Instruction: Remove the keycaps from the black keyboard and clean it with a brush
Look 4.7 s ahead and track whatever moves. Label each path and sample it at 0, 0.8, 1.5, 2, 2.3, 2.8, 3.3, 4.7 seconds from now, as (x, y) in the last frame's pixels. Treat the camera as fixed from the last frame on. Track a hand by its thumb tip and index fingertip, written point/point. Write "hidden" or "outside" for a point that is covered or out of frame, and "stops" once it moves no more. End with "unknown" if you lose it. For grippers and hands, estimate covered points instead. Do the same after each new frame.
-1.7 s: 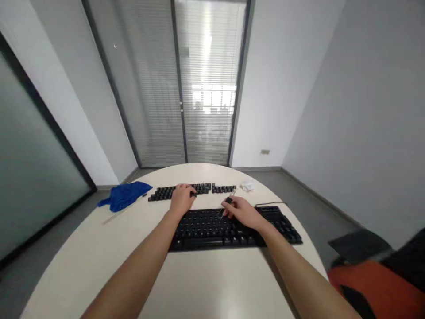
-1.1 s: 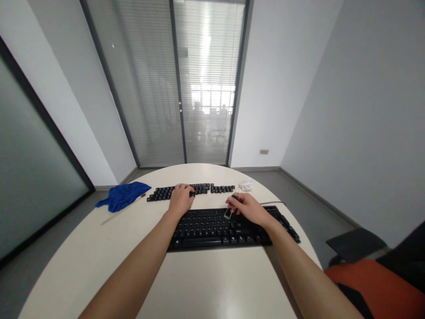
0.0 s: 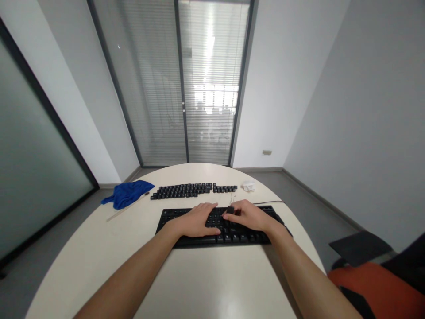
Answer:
wire keycap puller with black handle: (230, 210) (228, 201) (229, 202) (228, 205) (227, 206) (228, 206) (228, 207) (238, 205)
black keycap: hidden (219, 212) (219, 213) (219, 214) (218, 216) (215, 180) (203, 192) (200, 193)
left hand: (218, 233)/(220, 206) (218, 219)/(220, 210) (217, 216)/(220, 211) (219, 217)/(223, 214) (220, 219)/(224, 219) (215, 183)/(219, 178) (204, 194)/(206, 191) (200, 196)/(203, 193)
right hand: (225, 216)/(229, 222) (221, 204)/(221, 213) (221, 203)/(217, 201) (227, 195)/(226, 204) (226, 196)/(229, 207) (226, 197)/(231, 208) (226, 197)/(231, 209) (235, 192)/(235, 203)

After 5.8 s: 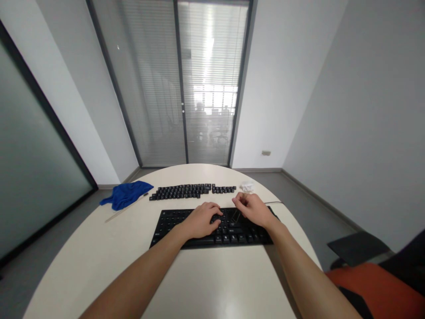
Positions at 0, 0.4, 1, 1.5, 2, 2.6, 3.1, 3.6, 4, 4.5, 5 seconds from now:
black keyboard: (219, 228) (210, 227) stops
wire keycap puller with black handle: (240, 206) (239, 207) (238, 207) (238, 206) (242, 202) (243, 203) (242, 206) (241, 208) (237, 208) (232, 208) (227, 210)
left hand: (219, 221)/(223, 216) (210, 220)/(218, 214) stops
right hand: (232, 199)/(238, 208) (227, 207)/(235, 211) (226, 208)/(236, 209) (225, 207)/(235, 209) (231, 197)/(236, 195) (233, 197)/(241, 205) (232, 200)/(244, 207) (228, 204)/(242, 210) (222, 205)/(236, 210) (217, 205)/(231, 211) (215, 204)/(227, 212)

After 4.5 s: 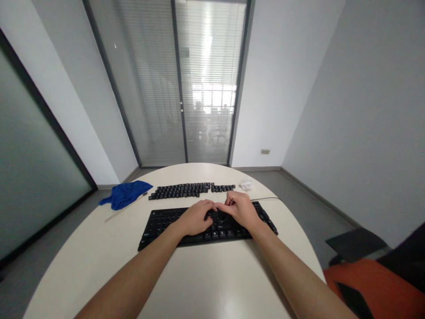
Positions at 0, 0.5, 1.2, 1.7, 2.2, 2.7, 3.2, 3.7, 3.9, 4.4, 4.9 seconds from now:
wire keycap puller with black handle: (230, 206) (225, 208) (230, 208) (233, 210) (237, 208) (236, 207) (235, 206) (242, 195) stops
wide black keycap: hidden hidden hidden hidden hidden (220, 216) (219, 209) (216, 215) (216, 211) (206, 189) (205, 194)
left hand: (209, 219)/(218, 212) (209, 218)/(219, 210) (219, 224)/(221, 217) (222, 223)/(225, 219) (224, 221)/(227, 221) (224, 221)/(225, 218) (222, 213)/(223, 208) (222, 221)/(224, 215) (220, 213)/(223, 211) (205, 191)/(209, 187) (202, 196)/(206, 191)
right hand: (215, 203)/(229, 209) (213, 202)/(226, 210) (223, 208)/(227, 218) (226, 214)/(233, 222) (229, 213)/(231, 215) (227, 212)/(228, 214) (225, 209)/(225, 210) (233, 192)/(232, 196) (233, 191)/(233, 195) (232, 193)/(233, 198) (232, 194)/(232, 199)

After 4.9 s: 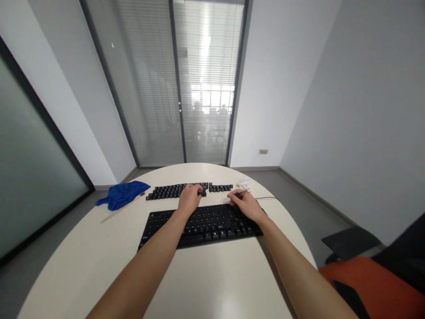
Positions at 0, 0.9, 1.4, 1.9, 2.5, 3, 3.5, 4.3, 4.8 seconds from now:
black keyboard: (207, 226) (207, 226) (207, 226) (207, 226) (205, 225) (182, 228) (174, 230) stops
wire keycap puller with black handle: (239, 196) (239, 193) (240, 194) (240, 194) (248, 193) (236, 200) (227, 209) stops
left hand: (199, 196)/(203, 191) (202, 195)/(204, 192) (202, 195)/(205, 195) (201, 194)/(203, 193) (232, 245)/(232, 208) (202, 252)/(213, 208) (214, 232)/(212, 205) (215, 233)/(218, 214) (214, 229)/(218, 217)
right hand: (228, 194)/(229, 199) (233, 187)/(230, 196) (233, 187)/(230, 196) (233, 187)/(229, 197) (249, 180)/(245, 194) (229, 191)/(231, 202) (216, 208)/(220, 213) (217, 219)/(219, 221) (217, 214)/(222, 224)

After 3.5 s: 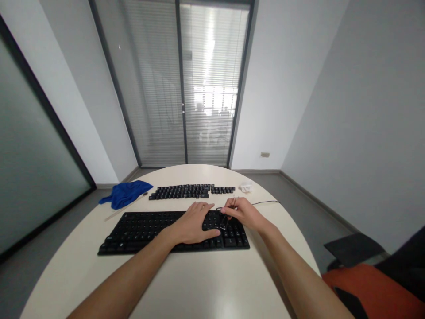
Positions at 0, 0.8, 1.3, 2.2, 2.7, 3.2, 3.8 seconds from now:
wire keycap puller with black handle: (231, 211) (229, 213) (228, 211) (224, 203) stops
left hand: (218, 233)/(216, 206) (219, 235)/(222, 216) (218, 231)/(222, 219) (212, 214)/(211, 209) (212, 215)/(211, 210) (211, 213)/(212, 208) (214, 218)/(216, 216)
right hand: (220, 209)/(224, 215) (222, 221)/(223, 223) (222, 216)/(226, 226) (215, 206)/(213, 208) (215, 207)/(213, 203) (215, 203)/(213, 203) (214, 207)/(215, 208)

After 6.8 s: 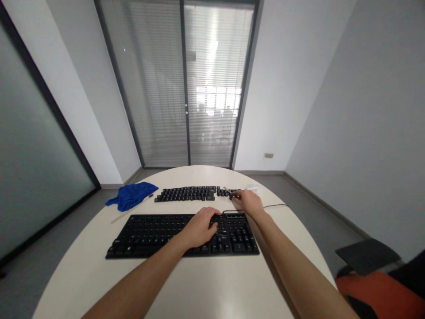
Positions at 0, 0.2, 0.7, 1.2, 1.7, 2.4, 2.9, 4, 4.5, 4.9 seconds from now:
wire keycap puller with black handle: (234, 195) (239, 192) (248, 204) (243, 217) (243, 217) (237, 207) (236, 208) (233, 209) stops
left hand: (215, 225)/(221, 216) (214, 224)/(221, 216) (228, 244)/(234, 223) (228, 243)/(231, 227) (228, 243)/(231, 227) (224, 227)/(225, 219) (224, 223)/(225, 219) (227, 229)/(227, 226) (225, 228)/(228, 224) (223, 223)/(226, 220)
right hand: (234, 198)/(233, 195) (235, 192)/(238, 196) (242, 203)/(240, 210) (237, 221)/(243, 229) (238, 225)/(250, 234) (229, 210)/(228, 216) (226, 209)/(222, 206) (225, 209)/(227, 215) (226, 211)/(225, 213) (225, 208)/(225, 212)

